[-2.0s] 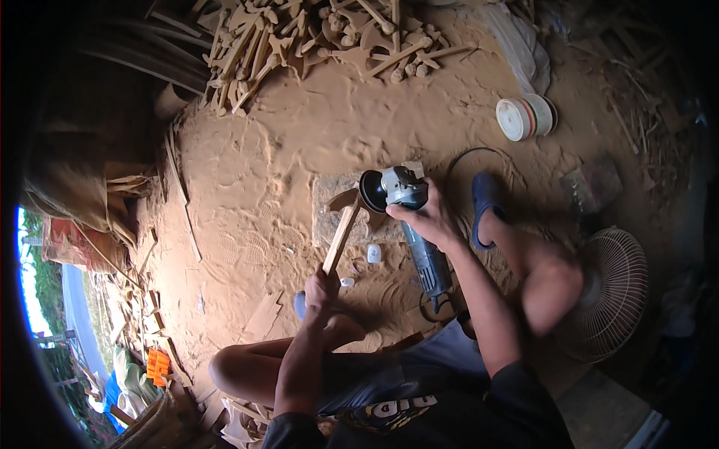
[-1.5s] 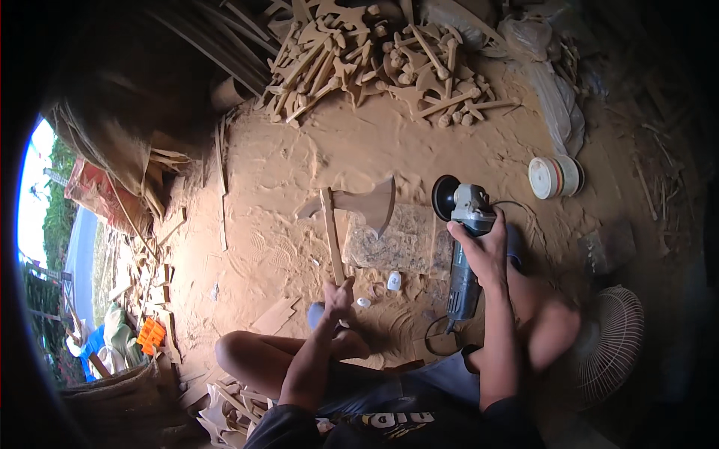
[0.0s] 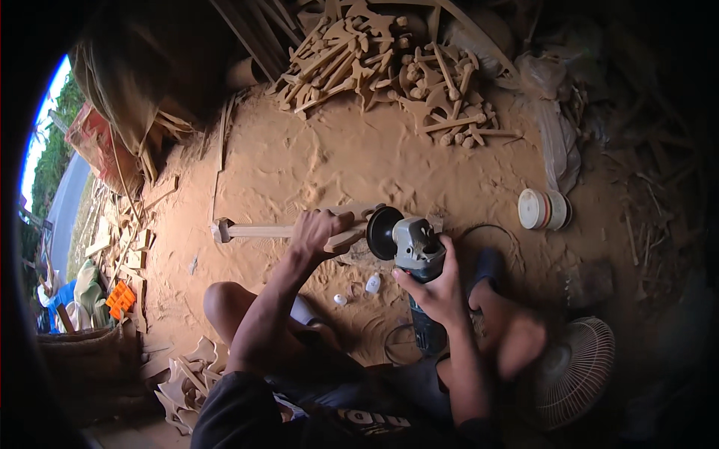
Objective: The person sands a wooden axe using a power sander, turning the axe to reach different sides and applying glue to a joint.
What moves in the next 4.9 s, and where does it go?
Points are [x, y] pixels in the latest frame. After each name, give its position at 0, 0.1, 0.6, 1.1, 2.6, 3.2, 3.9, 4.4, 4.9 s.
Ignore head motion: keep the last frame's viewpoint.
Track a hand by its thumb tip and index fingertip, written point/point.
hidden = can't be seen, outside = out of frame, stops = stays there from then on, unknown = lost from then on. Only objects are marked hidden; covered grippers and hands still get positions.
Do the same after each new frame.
angle grinder sander: [420, 260] [428, 256] [470, 269] [455, 262] [510, 272] [512, 224] [466, 229] [468, 209] [502, 234]
wooden axe: [315, 232] [317, 230] [288, 181] [307, 219] [205, 236] stops
wooden axe: hidden hidden hidden hidden [226, 418] [227, 415] [236, 422] [175, 355] [148, 267]
left hand: [352, 232]/[347, 224] [351, 232]/[348, 223] [289, 188]/[274, 173] [340, 220]/[327, 216] [221, 328]/[222, 333] [230, 416]/[219, 421] [267, 428]/[239, 414] [186, 356]/[178, 335] [154, 236]/[151, 226]
right hand: [400, 272]/[430, 237] [406, 267]/[441, 234] [472, 245]/[495, 229] [439, 256]/[463, 230] [523, 236]/[525, 230] [534, 161]/[513, 176] [480, 182]/[469, 190] [487, 167]/[473, 170] [530, 191]/[513, 195]

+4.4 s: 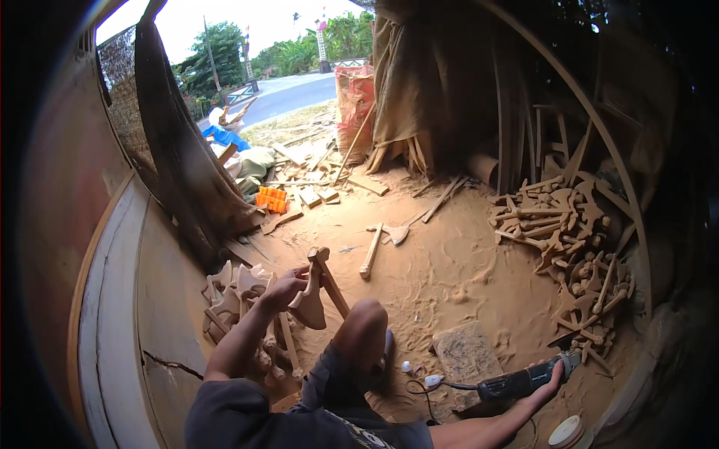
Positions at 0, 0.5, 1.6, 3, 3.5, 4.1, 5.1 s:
angle grinder sander: [530, 378] [533, 404] [532, 408] [454, 394] [458, 391] [471, 394] [479, 396]
wooden axe: [322, 281] [381, 242] [462, 346] [441, 364] [442, 363] [449, 369] [453, 369]
left hand: [315, 287]/[323, 273] [391, 231]/[391, 223] [447, 349]/[460, 338] [420, 360]/[424, 364] [421, 361]/[426, 361] [421, 361]/[422, 359] [418, 357]/[421, 354]
right hand: [561, 362]/[554, 359] [569, 391]/[559, 388] [557, 396]/[551, 395] [440, 393]/[472, 393] [446, 392]/[479, 391] [459, 395]/[488, 394] [467, 395]/[498, 397]

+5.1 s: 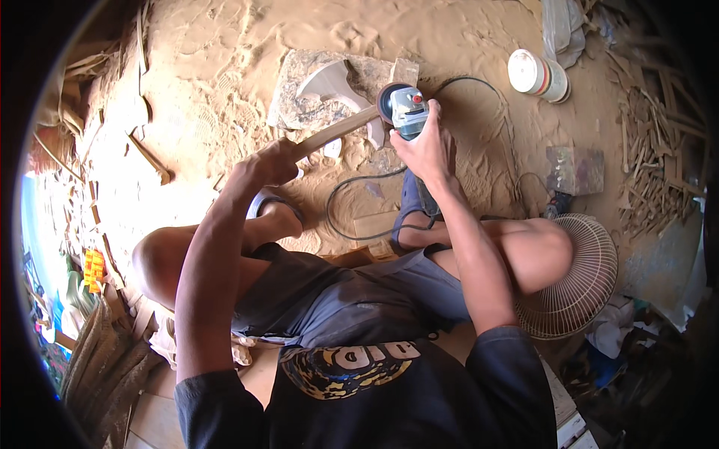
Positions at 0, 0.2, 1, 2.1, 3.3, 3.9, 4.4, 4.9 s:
angle grinder sander: [410, 120] [414, 119] [387, 131] [370, 140] [378, 135] [390, 135] [391, 125] [391, 123]
wooden axe: [339, 128] [344, 127] [324, 106] [318, 119] [308, 128] [314, 123] stops
left hand: [289, 163]/[290, 154] [292, 163]/[294, 151] [279, 135]/[281, 131] [277, 146]/[277, 138] [273, 147]/[271, 144] stops
right hand: [395, 133]/[433, 100] [399, 131]/[437, 101] [379, 149]/[410, 102] [353, 156]/[384, 118] [367, 153]/[399, 114] [378, 155]/[412, 117] [382, 142]/[415, 106] [381, 140]/[416, 103]

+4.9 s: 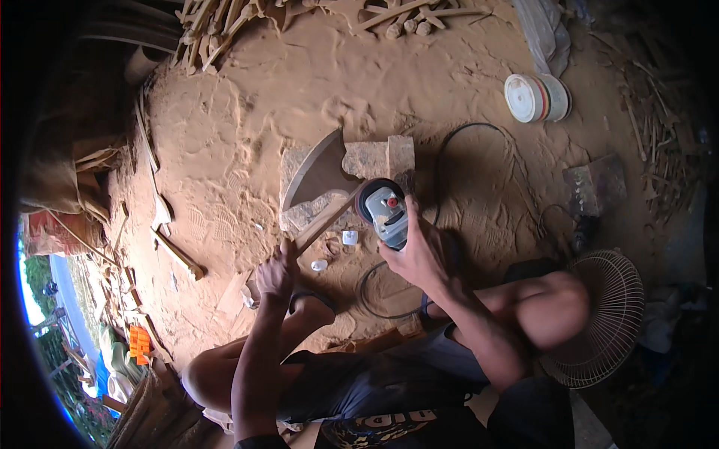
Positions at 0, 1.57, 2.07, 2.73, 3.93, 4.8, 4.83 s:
angle grinder sander: [391, 223] [426, 197] [496, 196] [365, 236] [361, 227] [373, 191] [373, 189]
wooden axe: [322, 223] [324, 209] [299, 184] [309, 260] [332, 241] [331, 232] [333, 230]
left hand: [289, 254]/[286, 249] [296, 244]/[292, 243] [294, 229]/[283, 219] [310, 293]/[311, 290] [329, 279]/[328, 274] [323, 285]/[322, 280] [325, 283]/[324, 279]
right hand: [384, 243]/[411, 195] [398, 196]/[435, 165] [475, 183]/[514, 151] [364, 259]/[383, 202] [359, 245]/[370, 193] [367, 210]/[385, 160] [367, 209]/[385, 159]

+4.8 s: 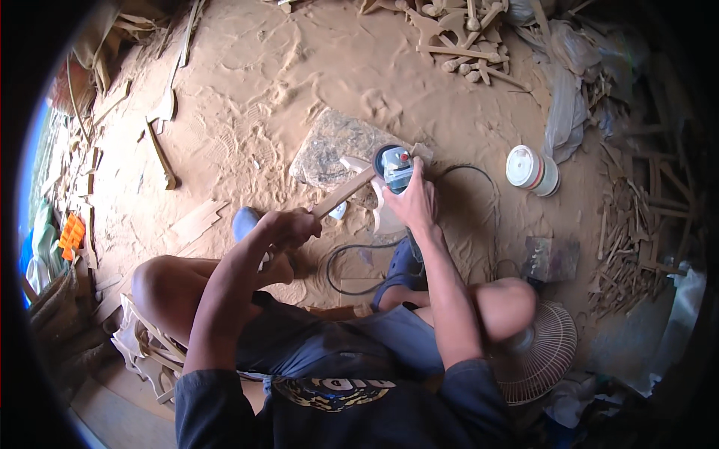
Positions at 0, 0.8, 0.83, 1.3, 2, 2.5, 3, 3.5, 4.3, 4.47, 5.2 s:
angle grinder sander: [398, 175] [407, 167] [408, 167] [442, 186] [377, 204] [391, 210] [371, 207] [377, 202] [391, 198] [391, 196] [411, 192]
wooden axe: [342, 194] [342, 193] [343, 193] [338, 152] [329, 174] [331, 165] [318, 172] [315, 172] [313, 167] stops
left hand: [313, 237]/[311, 234] [307, 238]/[307, 236] [306, 240]/[307, 236] [308, 180]/[303, 178] [301, 188]/[308, 182] [298, 184]/[296, 187] [292, 188]/[285, 189] [290, 186]/[285, 187] [286, 189]/[280, 188] stops
right hand: [386, 188]/[418, 157] [396, 180]/[426, 153] [398, 179]/[429, 153] [425, 201]/[465, 172] [364, 225]/[404, 178] [375, 225]/[418, 186] [356, 228]/[396, 186] [362, 223]/[401, 180] [377, 216]/[412, 180] [378, 215]/[412, 179] [397, 210]/[437, 179]

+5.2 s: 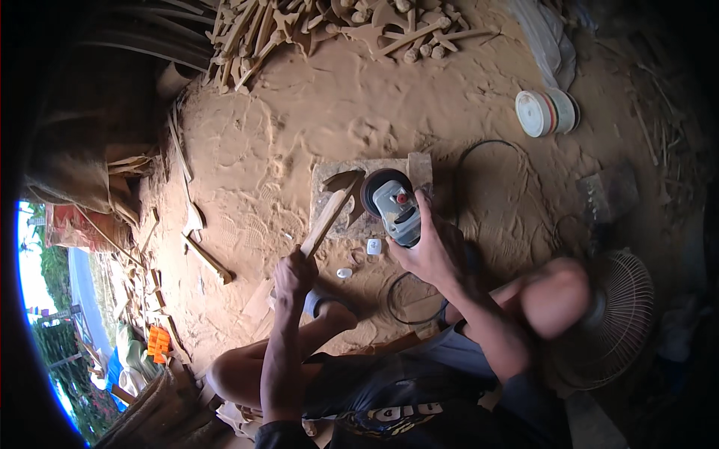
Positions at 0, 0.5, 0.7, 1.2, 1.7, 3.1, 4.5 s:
angle grinder sander: [400, 217] [392, 213] [392, 213] [393, 211] [396, 209] [400, 217] [389, 226]
wooden axe: [324, 223] [325, 222] [325, 221] [327, 221] [326, 222] [333, 219] [299, 236]
left hand: [307, 255]/[303, 257] [308, 256]/[304, 258] [308, 256]/[304, 258] [308, 255]/[305, 259] [309, 255]/[305, 253] [329, 228]/[328, 222] [319, 228]/[313, 230]
right hand: [395, 240]/[420, 190] [389, 236]/[411, 187] [389, 236]/[411, 187] [390, 234]/[413, 184] [391, 231]/[415, 182] [378, 237]/[409, 186] [370, 249]/[396, 193]

